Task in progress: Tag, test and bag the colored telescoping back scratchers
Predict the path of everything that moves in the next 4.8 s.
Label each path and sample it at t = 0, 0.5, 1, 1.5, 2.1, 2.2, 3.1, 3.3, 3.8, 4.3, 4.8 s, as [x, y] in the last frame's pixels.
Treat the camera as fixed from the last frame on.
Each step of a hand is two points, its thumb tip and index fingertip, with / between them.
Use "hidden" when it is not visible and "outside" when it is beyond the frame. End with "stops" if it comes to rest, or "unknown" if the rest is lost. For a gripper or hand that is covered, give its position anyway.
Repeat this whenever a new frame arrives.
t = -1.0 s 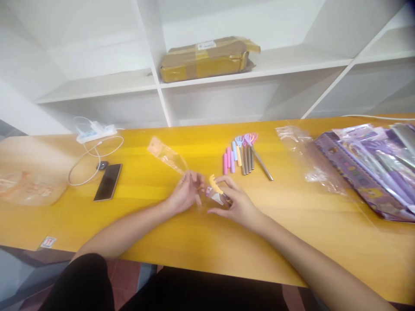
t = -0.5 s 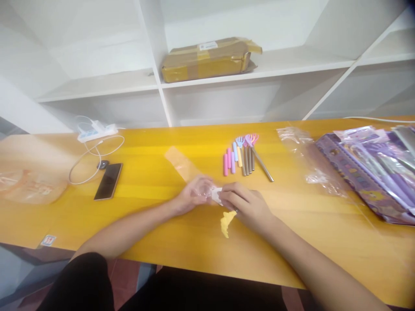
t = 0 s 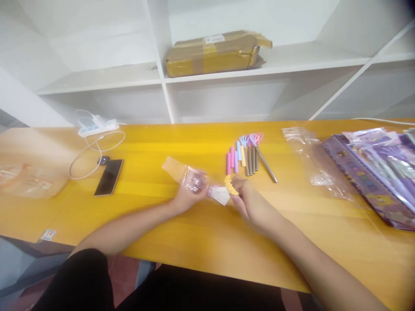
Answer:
yellow back scratcher: [235, 187] [224, 186] [229, 182] [228, 184] [228, 186] [228, 186] [225, 186] [222, 185] [213, 177] [205, 178] [201, 187]
clear plastic sleeve bag: [185, 175] [181, 174] [182, 168] [186, 169] [190, 168] [189, 168] [182, 178] [186, 170] [180, 167] [183, 173] [188, 183]
left hand: [210, 189]/[205, 176] [205, 181]/[200, 176] [201, 174]/[202, 175] [205, 177]/[207, 175] [206, 181]/[209, 179] [206, 180]/[209, 178] [211, 183]/[212, 187] [207, 178]/[205, 181] [203, 174]/[200, 176] [208, 181]/[205, 184] [214, 195]/[215, 184]
right hand: [230, 196]/[232, 194] [227, 188]/[224, 189] [233, 184]/[226, 182] [232, 186]/[226, 185] [231, 187]/[225, 187] [231, 187]/[225, 182] [227, 188]/[227, 170] [227, 191]/[229, 184] [233, 188]/[230, 192] [231, 188]/[219, 182] [222, 195]/[214, 179]

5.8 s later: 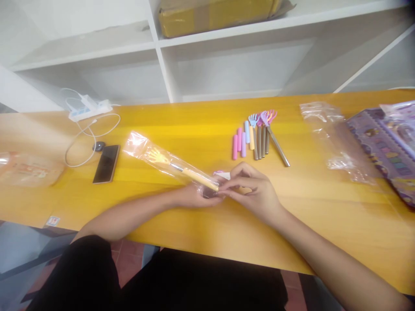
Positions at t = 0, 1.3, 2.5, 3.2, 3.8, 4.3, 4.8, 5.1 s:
yellow back scratcher: [182, 169] [198, 161] [206, 153] [214, 152] [211, 156] [211, 158] stops
clear plastic sleeve bag: [172, 164] [193, 160] [203, 150] [210, 143] [205, 146] [206, 148] [211, 147] [212, 148]
left hand: [225, 199]/[230, 194] [206, 159]/[217, 162] [217, 172]/[218, 168] [223, 191]/[224, 176] [222, 189]/[227, 176] stops
right hand: [222, 188]/[221, 190] [226, 191]/[215, 182] [221, 188]/[216, 185] [223, 183]/[220, 176] [218, 186]/[228, 191] [222, 183]/[227, 197] [227, 180]/[229, 196] [224, 185]/[227, 195]

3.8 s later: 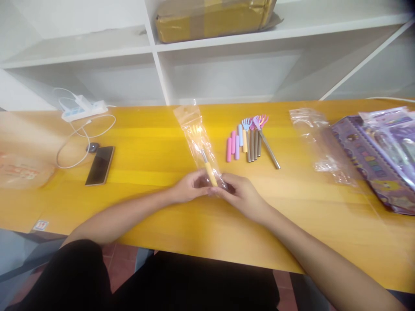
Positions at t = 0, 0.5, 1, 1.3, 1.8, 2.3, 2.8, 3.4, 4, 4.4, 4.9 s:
yellow back scratcher: [205, 158] [206, 161] [209, 161] [208, 161] [204, 162] [202, 163] [202, 163] [202, 164] [204, 163] [214, 192] [209, 204]
clear plastic sleeve bag: [200, 149] [201, 150] [205, 150] [206, 150] [201, 151] [199, 151] [199, 153] [198, 155] [201, 153] [212, 184] [207, 197]
left hand: [216, 191]/[221, 178] [216, 191]/[217, 182] [214, 186]/[219, 179] [214, 189]/[218, 179] [215, 194]/[214, 185] [214, 194]/[214, 183] [214, 192]/[210, 183] [212, 191]/[212, 181] [215, 195]/[218, 184] [208, 186]/[206, 192] [195, 157]/[193, 155]
right hand: [212, 188]/[221, 193] [216, 185]/[221, 199] [220, 182]/[223, 198] [217, 187]/[221, 197] [214, 190]/[219, 199] [214, 188]/[221, 199] [214, 186]/[220, 199] [214, 185]/[217, 199] [216, 185]/[218, 195] [214, 187]/[215, 191] [224, 180]/[224, 173]

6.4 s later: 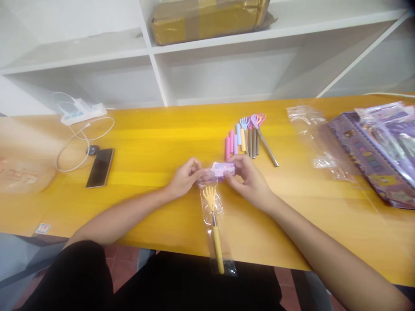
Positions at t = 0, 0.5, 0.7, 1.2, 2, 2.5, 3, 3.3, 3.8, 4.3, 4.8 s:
yellow back scratcher: [215, 227] [214, 228] [214, 231] [215, 234] [216, 238] [218, 238] [219, 234] [219, 234] [220, 236] stops
clear plastic sleeve bag: [216, 223] [214, 223] [214, 227] [215, 230] [215, 231] [218, 230] [220, 228] [219, 227] [220, 230] stops
purple and white header card: [222, 170] [215, 178] [213, 180] [212, 187] [219, 171] [222, 165] [216, 174] [214, 180] [216, 182] stops
left hand: [205, 169]/[199, 171] [202, 165]/[199, 170] [204, 166]/[200, 173] [205, 169]/[201, 175] [205, 171]/[207, 174] [205, 172]/[213, 170] [198, 164]/[214, 167] [198, 164]/[215, 166] [201, 169]/[216, 167] [202, 169]/[216, 169] [213, 186]/[218, 166]
right hand: [225, 172]/[227, 164] [225, 180]/[226, 179] [220, 188]/[215, 189] [218, 193]/[213, 195] [224, 173]/[232, 163] [229, 169]/[232, 165] [227, 171]/[220, 169] [224, 178]/[215, 177] [223, 184]/[211, 177] [230, 171]/[228, 169] [222, 177]/[223, 178]

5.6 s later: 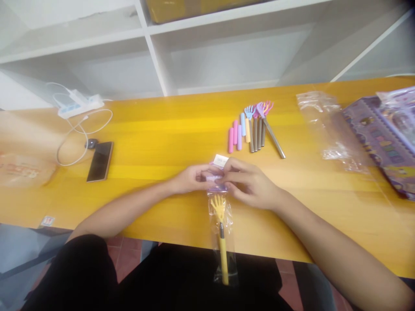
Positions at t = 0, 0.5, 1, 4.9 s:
yellow back scratcher: [222, 238] [220, 235] [222, 235] outside
clear plastic sleeve bag: [222, 232] [220, 229] [222, 230] outside
purple and white header card: [216, 181] [213, 178] [214, 178] outside
left hand: [218, 186]/[223, 174] [219, 186]/[216, 177] [218, 186]/[217, 175] [217, 190]/[216, 189]
right hand: [227, 185]/[221, 188] [217, 182]/[220, 176] [218, 187]/[219, 184] [268, 123]/[271, 118]

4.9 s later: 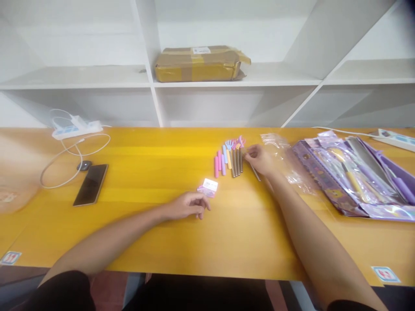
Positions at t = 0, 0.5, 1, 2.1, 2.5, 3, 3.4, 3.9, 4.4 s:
purple-claw metal scratcher rod: [252, 164] [260, 161] stops
pink-claw metal scratcher rod: [241, 157] [244, 156] hidden [200, 198] [249, 180] [246, 183] [240, 185] [243, 187] [246, 185]
pink handle grip: [216, 167] [216, 167] [216, 167] [189, 201] [197, 193] [207, 201] stops
left hand: [208, 211]/[208, 210] [208, 210]/[208, 211] [208, 212]/[208, 212] [200, 188]/[202, 193] [203, 192]/[203, 197] [210, 202]/[207, 208] [210, 202]/[207, 209] [211, 203]/[213, 210] [212, 203]/[218, 198]

